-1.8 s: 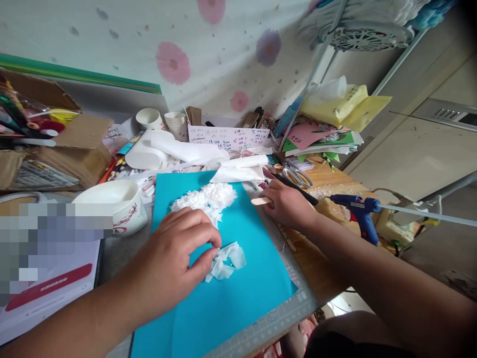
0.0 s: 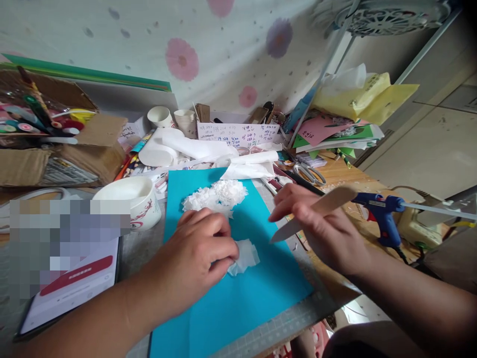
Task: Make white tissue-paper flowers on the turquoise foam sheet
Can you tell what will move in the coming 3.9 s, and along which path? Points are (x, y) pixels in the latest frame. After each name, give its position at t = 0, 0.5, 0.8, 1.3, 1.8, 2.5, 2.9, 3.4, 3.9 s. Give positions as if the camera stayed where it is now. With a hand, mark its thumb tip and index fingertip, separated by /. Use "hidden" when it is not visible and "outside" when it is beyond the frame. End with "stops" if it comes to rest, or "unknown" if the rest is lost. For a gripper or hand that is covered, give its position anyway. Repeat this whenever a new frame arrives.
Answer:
wooden craft stick: (313, 213) (279, 229) (273, 234) (301, 222) (321, 200) (279, 160) (250, 145) (136, 181) (121, 195)
left hand: (229, 249)/(232, 263) (228, 255)/(234, 261) (229, 249)/(233, 248) (227, 253)/(237, 267) (228, 255)/(232, 267) (224, 235)/(223, 245) (221, 243)/(224, 252) (237, 261)/(230, 265) (232, 255)/(233, 249)
right hand: (291, 215)/(271, 231) (248, 233)/(253, 252) (246, 236)/(251, 253) (275, 216)/(278, 237) (300, 189)/(294, 211) (271, 171)/(273, 167) (247, 155)/(248, 150) (144, 216)/(121, 192) (132, 210)/(140, 198)

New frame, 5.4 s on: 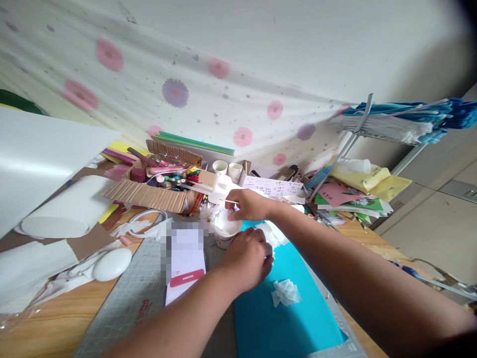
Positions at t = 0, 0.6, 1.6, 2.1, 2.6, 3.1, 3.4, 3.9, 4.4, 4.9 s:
wooden craft stick: (232, 202) (223, 209) (229, 210) (230, 193) (232, 199) (241, 201) (240, 210) (231, 217) (284, 191) (303, 227)
large wad of white tissue pieces: hidden hidden hidden (220, 212) (222, 215) (230, 213) (232, 217) (228, 225) (266, 213) (296, 243)
white paper bowl with printed pattern: (227, 230) (227, 230) (225, 234) (219, 231) (218, 244) (226, 233) (227, 233) (224, 236) stops
left hand: (270, 259)/(267, 251) (270, 261)/(267, 251) (279, 269)/(273, 263) (279, 265)/(277, 266) (280, 269)/(277, 270) (280, 273)/(273, 269) (279, 274)/(272, 269) (280, 278)/(273, 276) (275, 270)/(275, 270) (270, 263)/(277, 270)
right hand: (230, 219)/(228, 212) (223, 224)/(217, 222) (231, 230)/(225, 224) (223, 206)/(224, 203) (225, 212)/(229, 211) (234, 212)/(237, 210) (233, 215)/(237, 212) (240, 225)/(235, 223) (266, 209)/(267, 206) (295, 240)/(297, 236)

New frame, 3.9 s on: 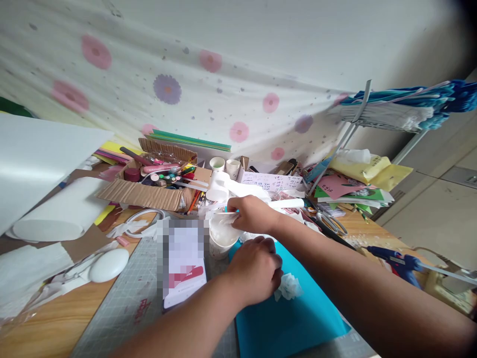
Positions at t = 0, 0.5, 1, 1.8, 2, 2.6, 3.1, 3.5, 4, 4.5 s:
wooden craft stick: (229, 213) (281, 184) (303, 221) (315, 234) (326, 246) (339, 236) (325, 255) (338, 278) (365, 277) (305, 241)
large wad of white tissue pieces: (224, 221) (260, 206) (293, 237) (296, 241) stops
left hand: (281, 273)/(273, 270) (275, 265)/(276, 265) (270, 257)/(277, 265) (280, 264)/(282, 263) (289, 262)/(285, 253) (289, 265)/(286, 266) (287, 270)/(287, 269) (286, 277)/(290, 278) (283, 280)/(287, 291) (287, 279)/(289, 294)
right hand: (239, 221)/(233, 218) (264, 203)/(265, 201) (295, 234)/(297, 230) (315, 249)/(317, 249) (318, 267)/(323, 268) (330, 224)/(320, 241) (318, 252)/(316, 269) (322, 280)/(315, 288) (344, 283)/(333, 281) (309, 248)/(308, 250)

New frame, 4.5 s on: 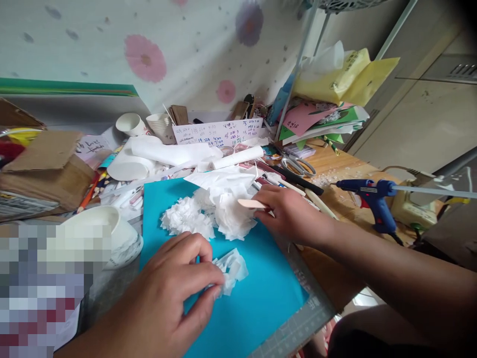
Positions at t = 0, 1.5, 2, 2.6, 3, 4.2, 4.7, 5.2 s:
wooden craft stick: (253, 205) (253, 200) (250, 204) (231, 240) (241, 216) (279, 239) (283, 241) (285, 244)
left hand: (213, 277)/(220, 294) (210, 274)/(219, 290) (212, 274)/(219, 290) (213, 273)/(217, 289) (216, 261)/(212, 276) (214, 271)/(219, 281) (214, 276)/(224, 272) (208, 275)/(221, 287)
right hand: (258, 213)/(258, 216) (260, 218)/(258, 218) (257, 226)/(252, 217) (233, 260)/(236, 265) (228, 234)/(238, 247) (247, 253)/(242, 265) (254, 254)/(244, 257) (255, 262)/(249, 270)

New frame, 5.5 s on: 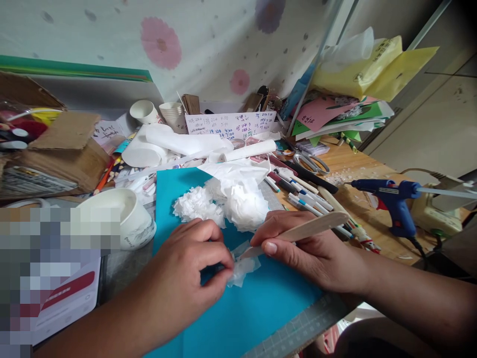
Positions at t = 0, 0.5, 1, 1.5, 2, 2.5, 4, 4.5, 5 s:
wooden craft stick: (294, 234) (293, 232) (301, 238) (300, 237) (271, 193) (262, 206) (298, 248) (277, 220) (283, 221)
left hand: (223, 264)/(229, 276) (226, 263)/(234, 267) (230, 265)/(232, 266) (231, 259)/(230, 269) (225, 263)/(229, 266) (225, 264)/(229, 265) (220, 268)/(227, 268) (220, 270)/(233, 267) (233, 272)/(242, 255)
right hand: (264, 249)/(257, 254) (263, 247)/(254, 251) (271, 257)/(263, 264) (271, 253)/(263, 259) (273, 209)/(268, 209) (266, 217)/(270, 218) (261, 243)/(249, 246) (248, 239)/(255, 238) (249, 244)/(252, 245)

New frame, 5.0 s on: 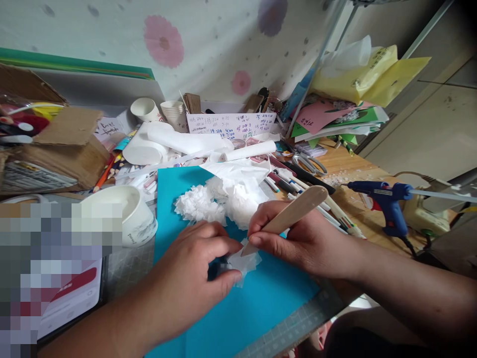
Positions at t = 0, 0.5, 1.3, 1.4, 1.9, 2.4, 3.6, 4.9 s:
wooden craft stick: (285, 219) (277, 226) (287, 227) (290, 223) (274, 195) (277, 187) (292, 212) (293, 240)
left hand: (234, 269)/(243, 252) (225, 256)/(231, 260) (227, 264)/(236, 274) (227, 265)/(236, 269) (227, 264)/(235, 273) (226, 261)/(236, 273) (224, 253)/(226, 260) (216, 266)/(223, 277)
right hand: (252, 240)/(254, 241) (247, 244)/(249, 250) (254, 247)/(259, 253) (262, 238)/(265, 244) (273, 205)/(270, 205) (275, 196)/(277, 203) (255, 224)/(259, 236) (249, 251)/(248, 259)

